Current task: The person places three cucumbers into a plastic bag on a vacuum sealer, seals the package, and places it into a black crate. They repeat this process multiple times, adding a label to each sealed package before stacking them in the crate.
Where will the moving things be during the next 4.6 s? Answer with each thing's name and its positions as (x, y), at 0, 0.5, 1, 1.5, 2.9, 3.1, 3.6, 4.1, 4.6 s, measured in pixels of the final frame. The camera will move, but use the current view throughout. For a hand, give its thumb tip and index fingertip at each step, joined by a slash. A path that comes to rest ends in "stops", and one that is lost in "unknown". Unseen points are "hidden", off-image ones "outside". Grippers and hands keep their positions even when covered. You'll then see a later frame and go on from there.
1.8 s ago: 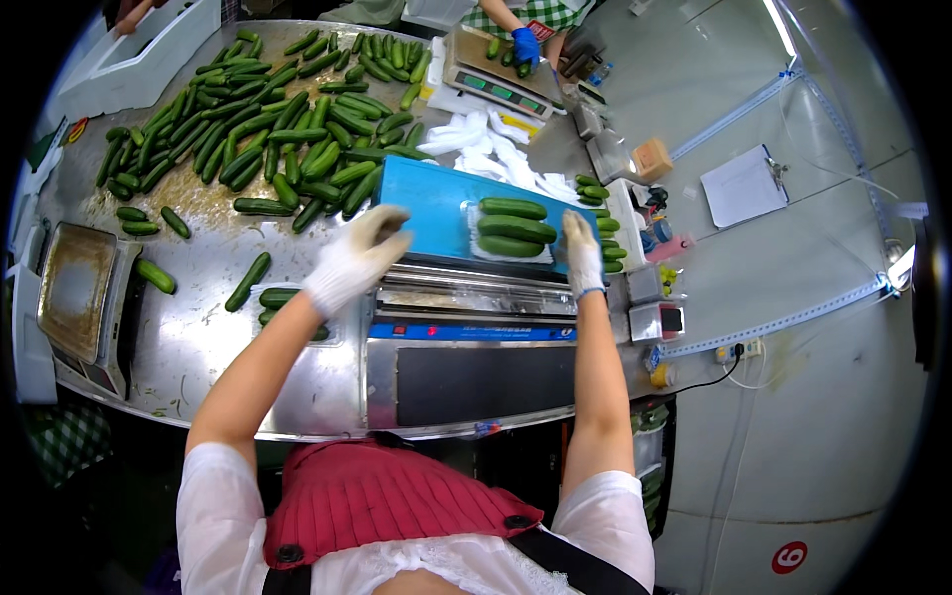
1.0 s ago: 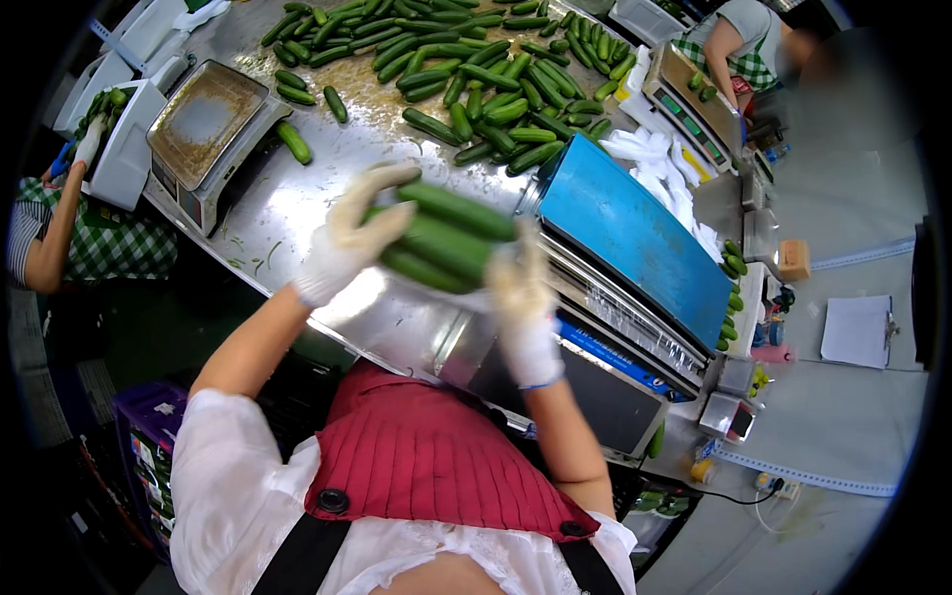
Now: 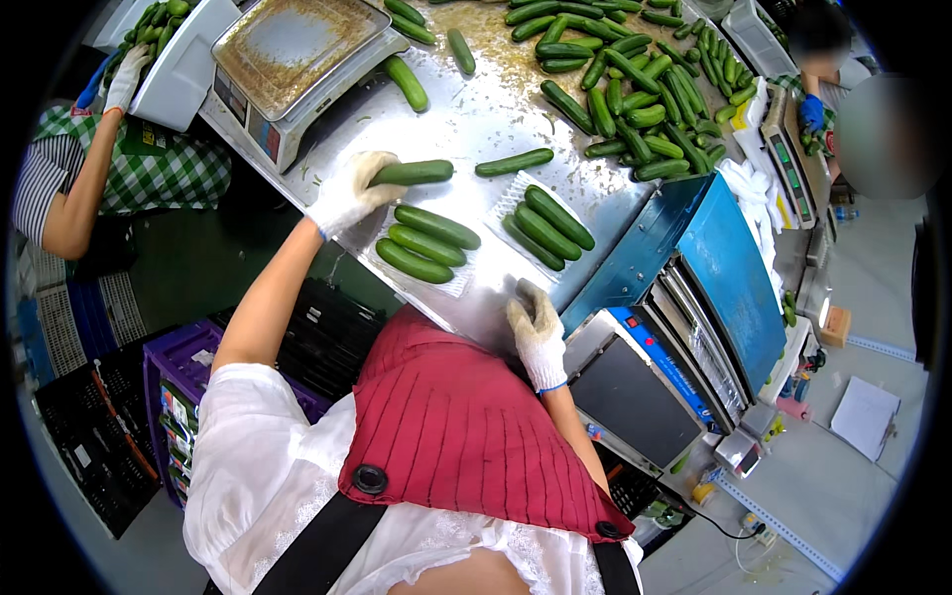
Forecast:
white tray of dark cucumbers: (546, 228) (546, 228) (541, 218) (734, 277) (769, 351) stops
clear plastic wrap film: (696, 342) (696, 342) (696, 342) (696, 342) (696, 342) (697, 346) (688, 360) (789, 337) (719, 314)
left hand: (400, 193)/(399, 171) (487, 202)/(482, 174) (543, 194)/(530, 169) (733, 228)/(715, 178) (753, 305)/(753, 260) (694, 309)/(682, 292) (695, 346)/(680, 345) (843, 318)/(834, 326) (741, 333)/(735, 268)
right hand: (512, 307)/(517, 283) (561, 266)/(592, 260) (584, 217)/(587, 223) (755, 282)/(768, 271) (773, 354)/(779, 341) (750, 403)/(767, 393) (732, 419)/(732, 402) (832, 370)/(832, 352) (768, 324)/(748, 339)

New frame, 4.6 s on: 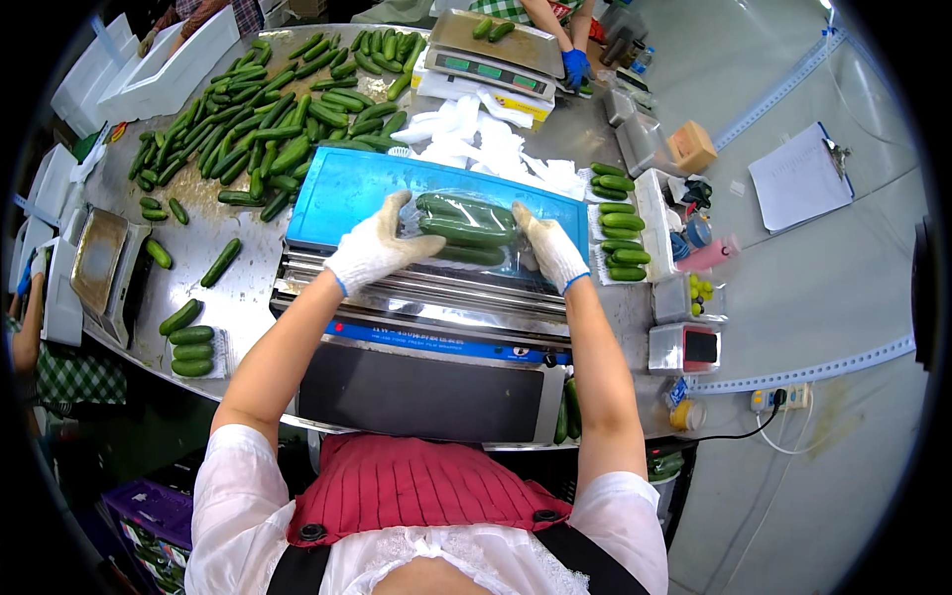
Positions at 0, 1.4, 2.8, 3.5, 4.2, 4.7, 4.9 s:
white tray of dark cucumbers: (464, 228) (430, 453) (505, 447) (656, 499) (619, 517) (610, 506) (609, 505)
clear plastic wrap film: (464, 245) (442, 305) stops
left hand: (436, 241)/(397, 196) (390, 401)/(395, 369) (457, 455)/(471, 402) (479, 510)/(489, 489) (483, 499)/(494, 484) (477, 490)/(487, 475) (470, 488)/(478, 470)
right hand: (516, 206)/(514, 240) (423, 415)/(401, 402) (475, 461)/(537, 436) (657, 490)/(662, 505) (616, 513)/(616, 517) (600, 499)/(611, 514) (610, 498)/(632, 507)

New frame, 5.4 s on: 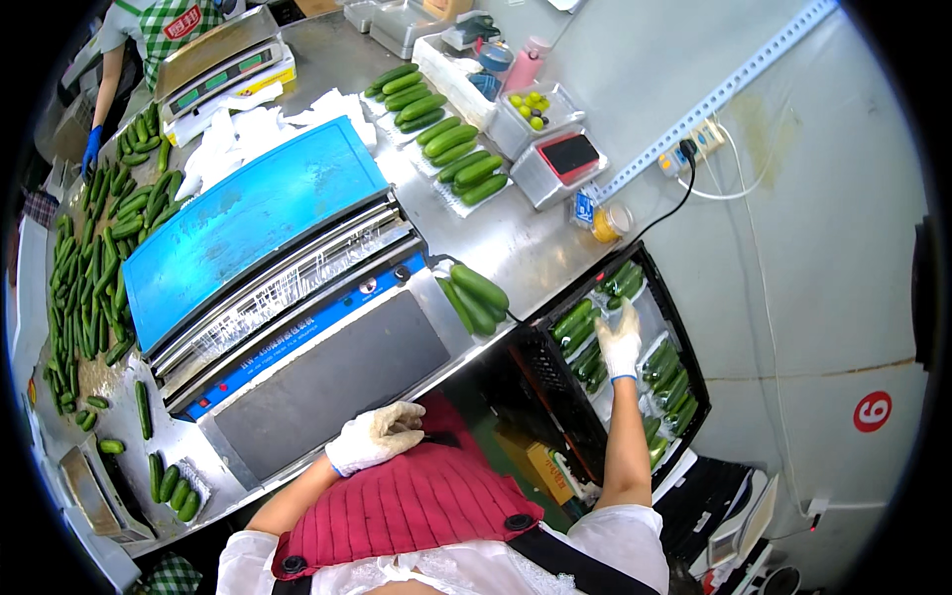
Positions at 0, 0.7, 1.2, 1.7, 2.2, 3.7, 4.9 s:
white tray of green cucumbers: (476, 178) (470, 191) (502, 224) (515, 213) (483, 178) (227, 228) (238, 223)
left hand: (419, 438)/(421, 413) (487, 325)/(479, 305) (484, 253)/(442, 230) (483, 240)/(466, 199) (440, 220)/(422, 161) (211, 254)/(196, 241) (200, 342)/(189, 362)
right hand: (598, 322)/(626, 299) (481, 218)/(460, 173) (522, 216)/(527, 204) (526, 207)/(516, 206) (509, 158)/(492, 159) (269, 213)/(276, 189) (386, 224)/(400, 182)

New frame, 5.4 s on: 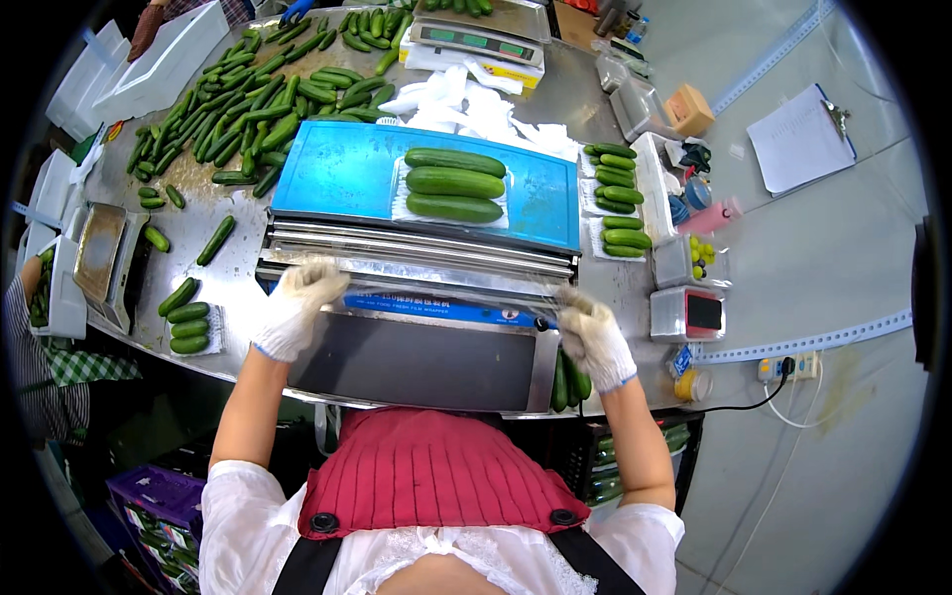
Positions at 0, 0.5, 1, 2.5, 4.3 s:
white tray of green cucumbers: (454, 184) (454, 184) (453, 190) (449, 412) (656, 470)
clear plastic wrap film: (443, 290) (472, 156) (454, 223) (433, 270) (433, 270)
left hand: (344, 275)/(337, 294) (377, 68)/(391, 83) (426, 212)/(392, 168) (394, 368)/(423, 333) (533, 409)/(542, 401)
right hand: (564, 318)/(555, 298) (573, 121)/(561, 117) (503, 185)/(507, 209) (446, 383)/(422, 378) (652, 468)/(656, 487)

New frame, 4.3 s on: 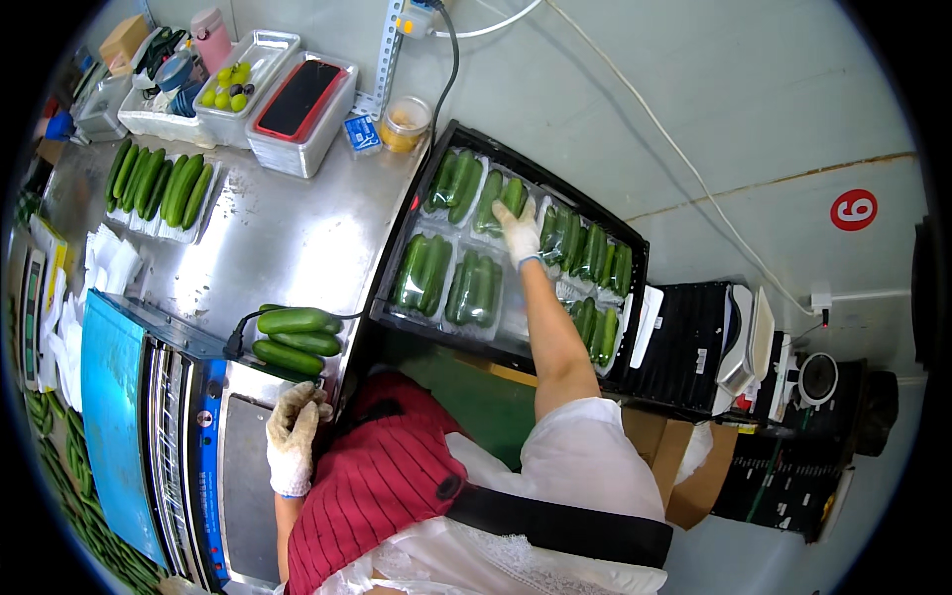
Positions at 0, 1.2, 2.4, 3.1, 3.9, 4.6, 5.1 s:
white tray of light green cucumbers: (186, 192) (186, 192) (186, 192) (206, 221) (268, 233) (179, 242) (94, 412)
single light green cucumber: hidden hidden (167, 202) (209, 223) (275, 235) (222, 212) (118, 331)
single green cucumber: hidden hidden (152, 202) (194, 216) (264, 214) (183, 211) (93, 343)
left hand: (312, 409)/(311, 388) (311, 416)/(305, 393) (281, 425)/(269, 415) (278, 422)/(264, 408) (281, 255)/(234, 247) (220, 304)/(143, 280) (151, 426)/(90, 434)
right hand: (497, 206)/(530, 203) (495, 184)/(514, 173) (210, 184)/(187, 162) (234, 226)/(193, 204) (281, 202)/(289, 179) (249, 154)/(224, 168) (121, 249)/(119, 252)

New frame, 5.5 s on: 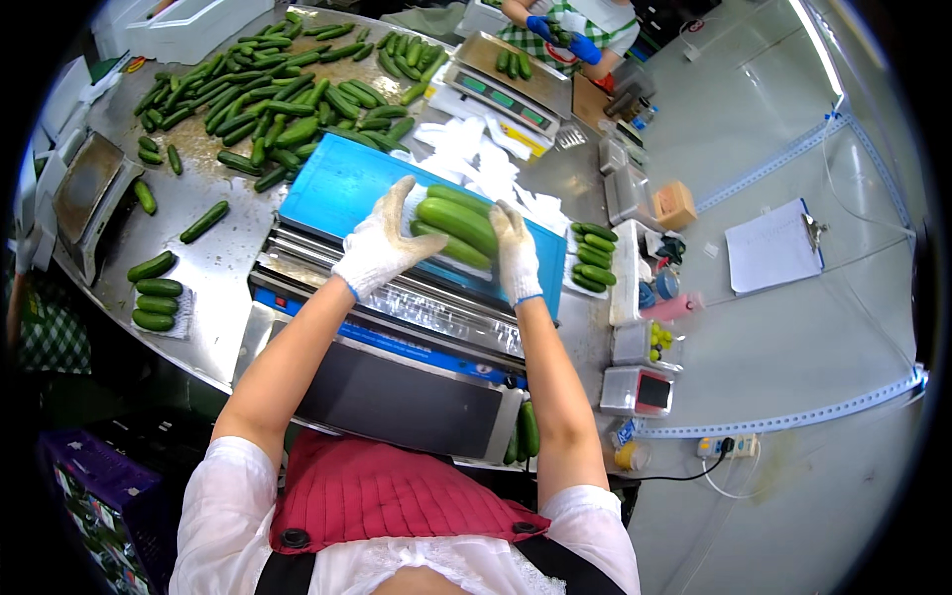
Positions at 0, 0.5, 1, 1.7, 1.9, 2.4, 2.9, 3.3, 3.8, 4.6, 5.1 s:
white tray of light green cucumbers: (457, 226) (419, 220) (419, 220) (419, 220) (419, 220) (419, 220) (419, 220) (419, 220) (419, 220) (453, 234) (453, 236)
single light green cucumber: (457, 223) (439, 227) (439, 227) (484, 198) (550, 190) (496, 192) (495, 219) (448, 196) (439, 206) (463, 213) (463, 216)
single green cucumber: (461, 202) (448, 207) (448, 207) (448, 207) (448, 207) (448, 207) (460, 241) (388, 274) (407, 262) (452, 237) (455, 237)
left hand: (440, 238)/(403, 178) (377, 233)/(362, 189) (346, 224)/(329, 186) (294, 217)/(283, 188) (312, 224)/(305, 196) (353, 238)/(347, 212) (457, 245)/(455, 210) (384, 265)/(381, 242) (403, 259)/(393, 240) (442, 210)/(434, 192) (337, 239)/(321, 228)
right hand: (493, 211)/(499, 204) (472, 225)/(494, 195) (481, 226)/(500, 197) (488, 222)/(487, 211) (516, 215)/(524, 194) (479, 218)/(493, 202) (503, 236)/(481, 239) (462, 203)/(462, 191) (428, 285)/(422, 253) (477, 232)/(493, 213) (543, 322)/(567, 299)

